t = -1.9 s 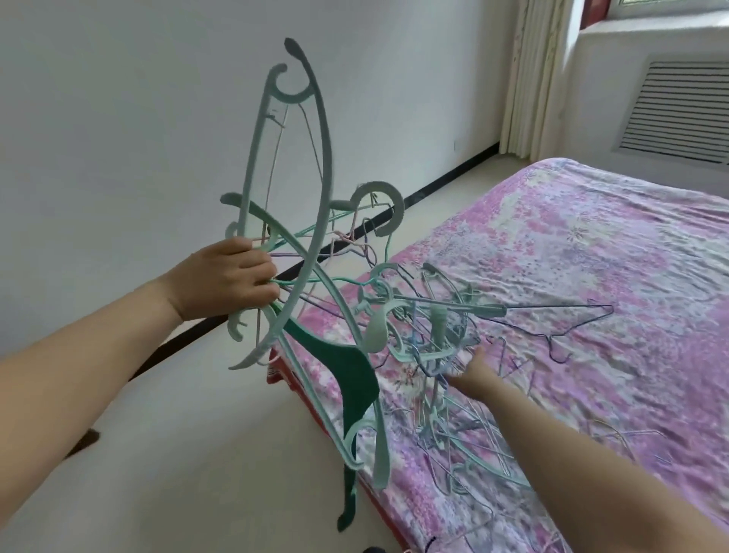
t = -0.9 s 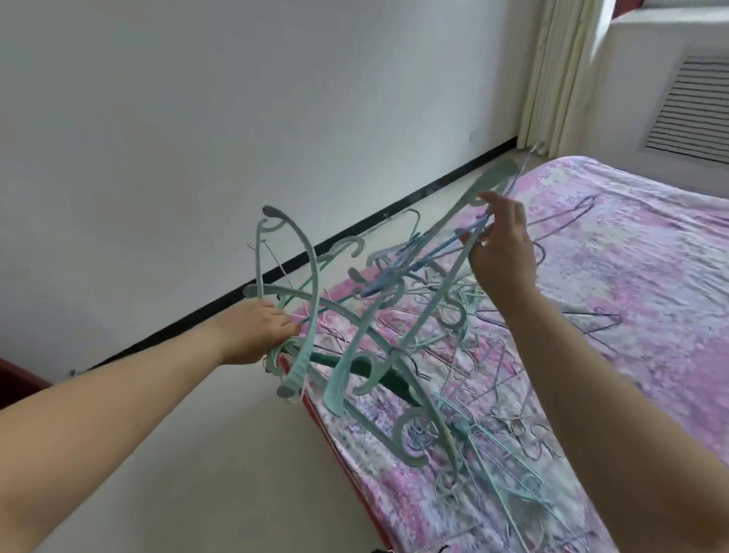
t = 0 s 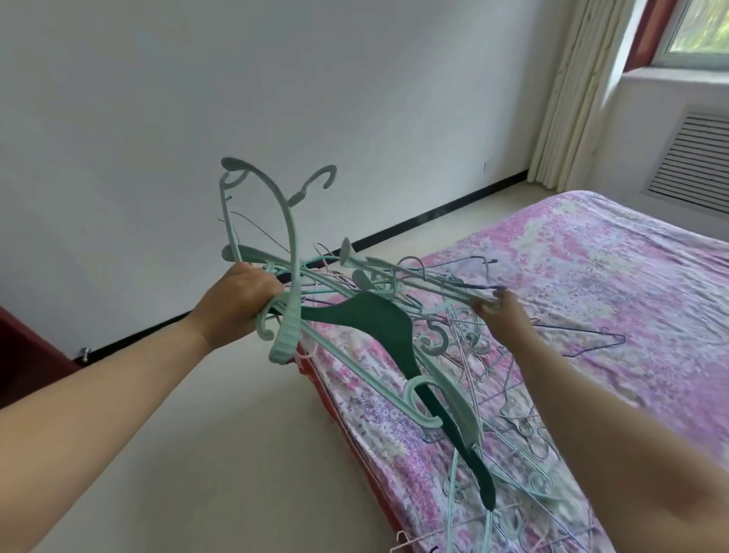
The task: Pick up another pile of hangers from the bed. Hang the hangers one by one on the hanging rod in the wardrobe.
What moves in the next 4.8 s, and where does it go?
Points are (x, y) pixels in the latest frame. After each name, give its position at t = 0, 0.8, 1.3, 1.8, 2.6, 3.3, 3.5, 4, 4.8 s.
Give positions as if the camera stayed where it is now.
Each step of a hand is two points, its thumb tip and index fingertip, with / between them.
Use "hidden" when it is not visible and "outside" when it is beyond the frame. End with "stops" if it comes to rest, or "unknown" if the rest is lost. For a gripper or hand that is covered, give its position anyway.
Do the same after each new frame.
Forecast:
bunch of tangled hangers: (342, 296) (170, 349) (84, 361) outside outside outside hidden hidden hidden
white wire hanger: hidden hidden (371, 344) (369, 408) (311, 338) (210, 377) (219, 465) outside outside
wide dark green hanger: (382, 322) (221, 371) (147, 372) (51, 459) outside outside outside hidden hidden
left hand: (273, 300)/(277, 301) (36, 400)/(40, 409) outside outside unknown
right hand: (468, 300)/(491, 294) (398, 406)/(424, 396) (380, 377)/(399, 368) (343, 368)/(377, 326) (331, 343)/(355, 299) (235, 374)/(226, 380) (198, 433)/(201, 443) outside outside

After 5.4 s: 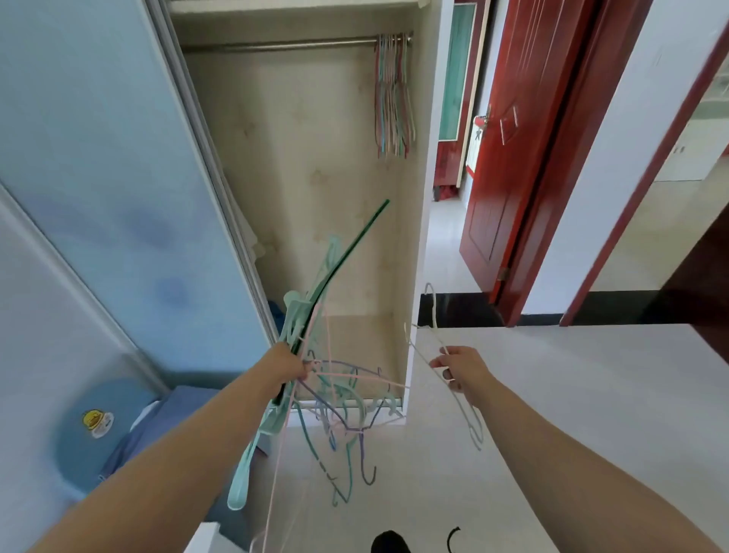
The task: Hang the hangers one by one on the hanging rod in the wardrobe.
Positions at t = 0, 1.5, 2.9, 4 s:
bunch of tangled hangers: (319, 388) (294, 205) (300, 218) (296, 233)
white wire hanger: (447, 365) (361, 105) stops
wide dark green hanger: (322, 291) (281, 138) (290, 160) (278, 166)
pink wire hanger: hidden (296, 208) (310, 219) (322, 228)
purple wire hanger: (345, 422) (319, 214) (325, 219) (323, 235)
left hand: (306, 377)/(300, 369) (292, 170)/(291, 169) (298, 170)/(299, 172) (299, 178)/(301, 177)
right hand: (444, 365)/(440, 355) (358, 110)/(355, 100) (290, 165)/(300, 167) (302, 185)/(296, 201)

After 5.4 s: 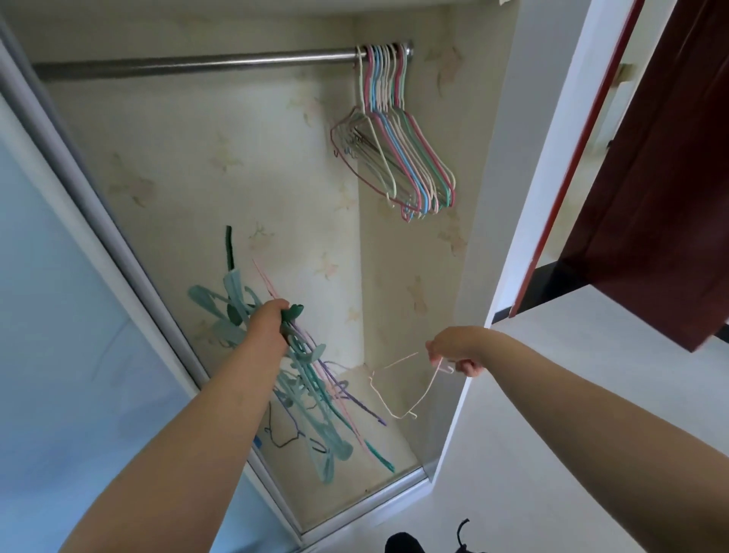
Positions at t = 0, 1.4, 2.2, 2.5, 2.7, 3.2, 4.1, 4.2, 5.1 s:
bunch of tangled hangers: (302, 376) (302, 335) (302, 421) (299, 440) (304, 443) (315, 427) (298, 436) (302, 437) (307, 439)
pale pink wire hanger: (410, 382) (360, 151) (374, 166) stops
wide dark green hanger: (237, 299) (249, 242) (304, 313) (316, 332) (323, 338) (333, 342) (335, 338) (330, 339) (367, 334)
pink wire hanger: (313, 359) (300, 293) (324, 400) (323, 428) (325, 421) (327, 405) (315, 417) (318, 418) (321, 421)
purple wire hanger: (336, 382) (335, 358) (312, 490) (303, 509) (311, 504) (332, 488) (301, 503) stops
left hand: (291, 306)/(291, 312) (283, 270)/(280, 277) (325, 407)/(315, 391) (320, 421)/(317, 414) (310, 401)/(316, 422) (307, 392)/(327, 403) (286, 385)/(315, 414) (278, 379)/(314, 413) (312, 397)/(311, 429)
right hand: (443, 361)/(438, 360) (394, 190)/(376, 215) (325, 257)/(341, 273) (324, 308)/(325, 315) (339, 309)/(340, 316) (360, 319)/(354, 325) (369, 303)/(364, 313) (348, 312)/(346, 320) (377, 309)/(368, 315)

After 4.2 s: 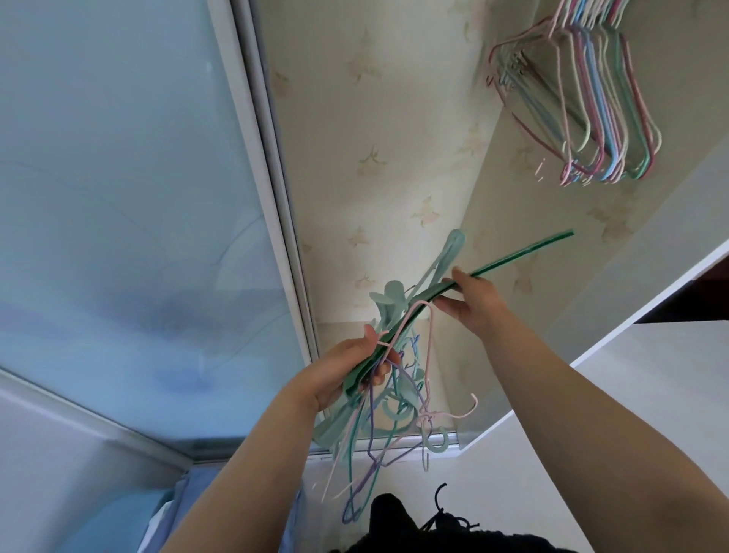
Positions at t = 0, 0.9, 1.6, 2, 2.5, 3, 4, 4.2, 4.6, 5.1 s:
bunch of tangled hangers: (384, 382) (386, 385) (377, 380) (378, 376) (385, 370) (395, 368) (394, 364) (388, 364) (372, 344) (376, 324)
wide dark green hanger: (431, 294) (467, 300) (463, 319) (442, 321) (480, 305) (486, 310) (453, 319) (461, 314) (487, 303) (468, 273)
pink wire hanger: (404, 371) (404, 374) (390, 369) (385, 371) (380, 357) (398, 350) (397, 334) (395, 335) (381, 315) (387, 289)
purple wire hanger: (376, 442) (371, 442) (364, 427) (369, 423) (380, 417) (389, 413) (395, 418) (397, 402) (384, 383) (401, 355)
left hand: (376, 319)/(399, 363) (400, 346)/(393, 377) (381, 337)/(366, 356) (381, 333)/(374, 357) (383, 306)/(370, 320) (402, 300)/(385, 315) (396, 283)/(379, 309) (393, 278)/(376, 306) (364, 270)/(362, 280) (358, 244)/(359, 257)
right hand: (453, 270)/(447, 278) (487, 277)/(474, 281) (484, 291)/(478, 305) (456, 305)/(450, 304) (503, 284)/(488, 298) (507, 284)/(493, 301) (440, 333)/(441, 348) (454, 325)/(452, 346) (485, 348)/(491, 331) (482, 326)/(500, 300)

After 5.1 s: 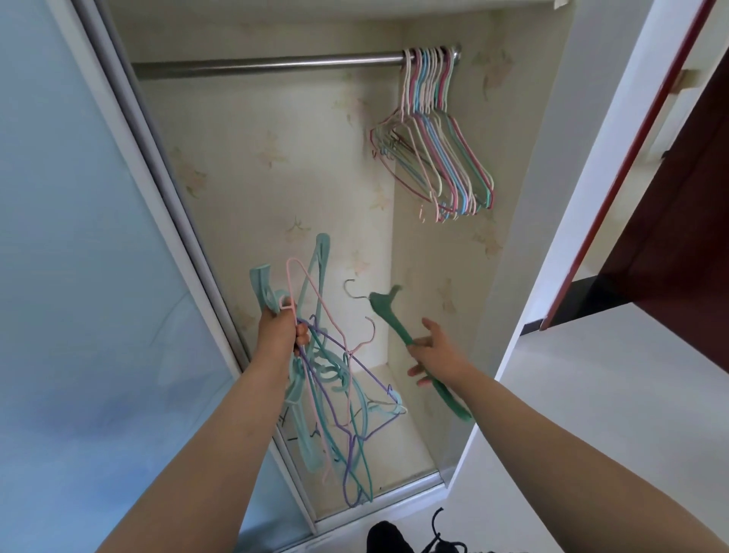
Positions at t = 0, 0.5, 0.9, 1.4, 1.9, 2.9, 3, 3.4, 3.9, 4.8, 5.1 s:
bunch of tangled hangers: (319, 371) (314, 347) (314, 325) (330, 320) (342, 342) (322, 373) (320, 368) (326, 349) (317, 300) (331, 317) (345, 339)
wide dark green hanger: (385, 306) (361, 219) (373, 93) (402, 111) stops
pink wire hanger: (322, 336) (315, 303) (314, 275) (330, 270) (352, 297) (401, 234) (387, 234) (387, 246) (381, 162) stops
purple wire hanger: (347, 393) (345, 362) (346, 332) (364, 326) (382, 353) (346, 370) (347, 365) (356, 346) (348, 299) (366, 317) (387, 345)
left hand: (288, 302)/(292, 313) (277, 270)/(283, 281) (269, 231)/(283, 249) (289, 215)/(301, 242) (307, 245)/(315, 264) (314, 297)/(317, 302) (313, 295)/(313, 300) (314, 266)/(312, 272) (307, 215)/(305, 219) (315, 214)/(319, 232) (334, 229)/(345, 249)
right hand: (411, 349)/(422, 323) (407, 277)/(409, 267) (412, 163)/(411, 154) (438, 165)/(440, 161) (367, 315)/(391, 341) (445, 250)/(432, 268) (434, 254)/(419, 262) (391, 203)/(384, 190) (385, 127)/(382, 112) (322, 240)/(322, 209) (327, 289)/(329, 252)

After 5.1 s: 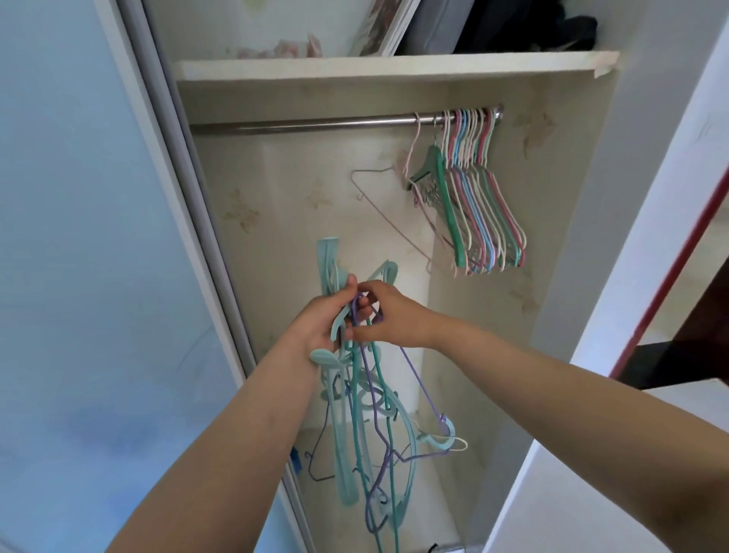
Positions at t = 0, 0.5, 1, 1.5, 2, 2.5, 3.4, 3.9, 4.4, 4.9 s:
bunch of tangled hangers: (357, 388) (351, 407) (341, 417) (347, 422) (349, 424) (343, 428) (324, 403) (321, 392) (323, 369) (327, 356)
purple wire hanger: (399, 399) (420, 399) (413, 423) (437, 462) (440, 455) (433, 468) (467, 500) (435, 359) (376, 213) (424, 208)
left hand: (357, 275)/(366, 296) (352, 314)/(344, 319) (354, 331)/(346, 330) (366, 341)/(356, 340) (367, 339)/(357, 336) (358, 339)/(349, 335) (329, 322)/(323, 317) (326, 313)/(320, 308) (320, 286)/(313, 286) (320, 272)/(310, 272)
right hand: (343, 333)/(351, 296) (403, 301)/(428, 305) (443, 369)/(446, 377) (459, 396)/(468, 386) (462, 397)/(470, 391) (464, 428)/(480, 429) (491, 428)/(490, 423) (471, 367)/(463, 352) (461, 290)/(454, 264) (471, 256)/(475, 233)

